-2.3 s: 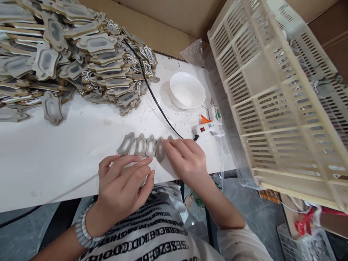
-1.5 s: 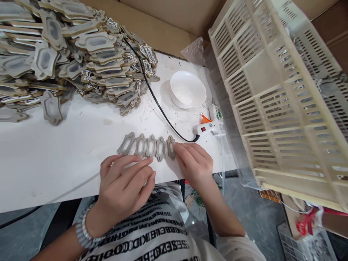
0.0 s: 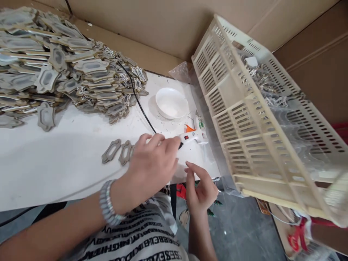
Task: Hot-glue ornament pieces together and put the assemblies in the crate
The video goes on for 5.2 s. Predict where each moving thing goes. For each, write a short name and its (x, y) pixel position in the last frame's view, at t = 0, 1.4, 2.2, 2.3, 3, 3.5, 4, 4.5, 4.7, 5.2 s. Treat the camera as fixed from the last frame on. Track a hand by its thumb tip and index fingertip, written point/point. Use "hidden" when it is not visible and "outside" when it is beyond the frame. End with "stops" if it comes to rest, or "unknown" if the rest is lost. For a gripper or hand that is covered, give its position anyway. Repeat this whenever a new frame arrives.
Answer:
white hot glue gun: (197, 130) (244, 155) (281, 193) (260, 177) (203, 125) (192, 112) (196, 108) (173, 140) stops
grey ornament plate: (111, 151) (111, 151) (111, 151) (111, 151) (108, 147) (155, 135) (145, 108) (117, 90) (120, 91) (120, 92)
left hand: (173, 154)/(176, 144) (219, 179)/(212, 172) unknown
right hand: (189, 171)/(186, 165) (219, 164)/(204, 141) (246, 185)/(234, 168) (232, 176)/(222, 162) (184, 130)/(180, 130) (163, 128)/(164, 115) (171, 115)/(171, 120) (163, 137)/(156, 138) stops

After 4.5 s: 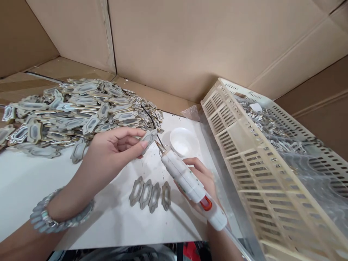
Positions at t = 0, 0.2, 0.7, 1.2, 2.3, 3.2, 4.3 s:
white hot glue gun: (188, 183) (187, 182) (187, 181) (188, 182) (178, 192) (186, 187) (189, 181)
left hand: (149, 146)/(146, 137) (150, 146)/(147, 138) (151, 148)/(149, 139) (150, 148)/(148, 138) (144, 141)/(138, 137) (145, 143)/(141, 137) (145, 144)/(139, 139)
right hand: (178, 178)/(172, 180) (178, 180)/(172, 179) (178, 177)/(173, 179) (179, 177)/(176, 183) (175, 183)/(168, 188) (174, 185)/(176, 194) (172, 190)/(180, 191)

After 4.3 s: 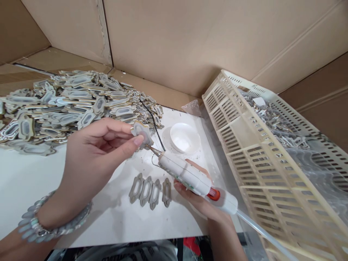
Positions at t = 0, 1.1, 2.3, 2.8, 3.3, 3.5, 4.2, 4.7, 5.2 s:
white hot glue gun: (190, 178) (199, 167) (212, 151) (212, 150) (208, 153) (188, 172) (166, 185) (165, 184) (169, 179)
grey ornament plate: (136, 187) (136, 187) (136, 187) (134, 186) (133, 170) (129, 150) (124, 149) stops
left hand: (144, 141)/(136, 135) (139, 136)/(129, 130) (129, 142)/(134, 139) (125, 191)/(130, 180) (130, 166)/(136, 164) (123, 155)/(130, 155) (121, 154)/(123, 155) (120, 155)/(121, 159) (122, 154)/(122, 156)
right hand: (173, 187)/(181, 188) (178, 171)/(185, 177) (194, 156)/(193, 156) (193, 156)/(193, 155) (187, 160)/(186, 157) (174, 176)/(174, 175) (166, 183)/(163, 184) (167, 185)/(163, 184) (169, 181)/(165, 178)

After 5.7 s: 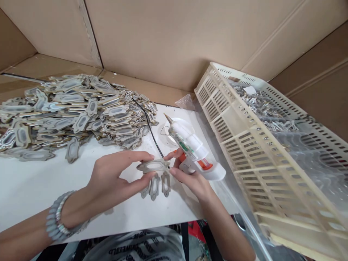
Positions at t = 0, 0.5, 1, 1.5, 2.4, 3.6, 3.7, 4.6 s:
white hot glue gun: (191, 148) (208, 152) (203, 154) (190, 170) (180, 176) (189, 155) (189, 153) (189, 151)
grey ornament plate: (153, 167) (173, 175) (172, 187) (128, 141) (124, 147) (73, 84) (66, 74) hidden
left hand: (151, 167)/(151, 160) (170, 155)/(165, 166) (170, 185)/(180, 172) (141, 142)/(130, 134) (139, 149)/(127, 142) (99, 89)/(65, 69) (90, 79)/(53, 56) (136, 185)/(158, 176)
right hand: (166, 168)/(165, 161) (181, 178)/(180, 166) (181, 180)/(174, 172) (168, 177)/(172, 173) (166, 179)/(166, 180) (174, 160)/(183, 169) (174, 159)/(181, 168) (175, 157)/(180, 166)

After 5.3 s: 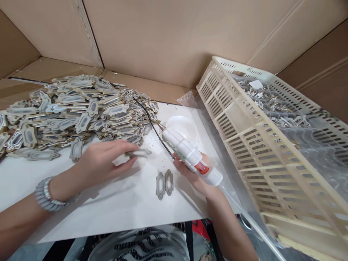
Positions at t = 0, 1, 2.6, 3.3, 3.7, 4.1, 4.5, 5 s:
white hot glue gun: (188, 154) (167, 172) (204, 144) (200, 145) (181, 170) (171, 177) stops
grey ornament plate: (138, 153) (124, 142) (195, 169) (140, 145) (132, 138) (129, 138) (127, 139) (127, 140)
left hand: (134, 157)/(140, 153) (121, 147)/(123, 146) (179, 186)/(200, 187) (141, 146)/(144, 134) (129, 142)/(129, 144) (125, 146)/(126, 145) (118, 146)/(125, 147) (125, 146)/(126, 149)
right hand: (173, 161)/(175, 164) (166, 175)/(164, 175) (195, 163)/(179, 168) (185, 158)/(176, 157) (171, 172)/(171, 173) (168, 175)/(167, 176) stops

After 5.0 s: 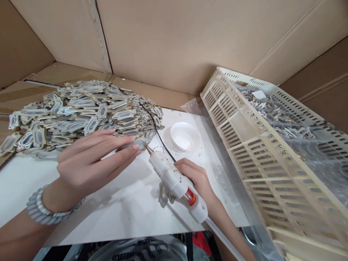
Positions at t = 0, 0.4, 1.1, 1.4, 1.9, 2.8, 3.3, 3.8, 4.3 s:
white hot glue gun: (175, 182) (175, 181) (187, 163) (183, 165) (188, 161) (192, 158) (180, 176) (171, 180) (169, 179)
grey ornament plate: (136, 145) (136, 144) (132, 134) (100, 92) hidden hidden hidden hidden hidden
grey ornament plate: (163, 195) (163, 195) (163, 195) (163, 195) (163, 195) (156, 181) (137, 144) (135, 145) (133, 146)
grey ornament plate: (171, 197) (171, 197) (171, 197) (171, 197) (171, 197) (174, 179) (169, 181) hidden hidden
left hand: (133, 150)/(134, 154) (133, 148)/(132, 153) (133, 137)/(128, 136) (106, 93)/(96, 86) (136, 136)/(150, 135) (151, 184)/(162, 172) (132, 152)/(133, 152) (130, 150)/(130, 152) (130, 152)/(132, 155)
right hand: (172, 180)/(171, 183) (173, 180)/(171, 182) (179, 168)/(183, 173) (177, 169)/(180, 172) (180, 165)/(186, 173) (182, 163)/(187, 169) (174, 178)/(174, 178) (169, 180)/(169, 181) (171, 180)/(169, 181)

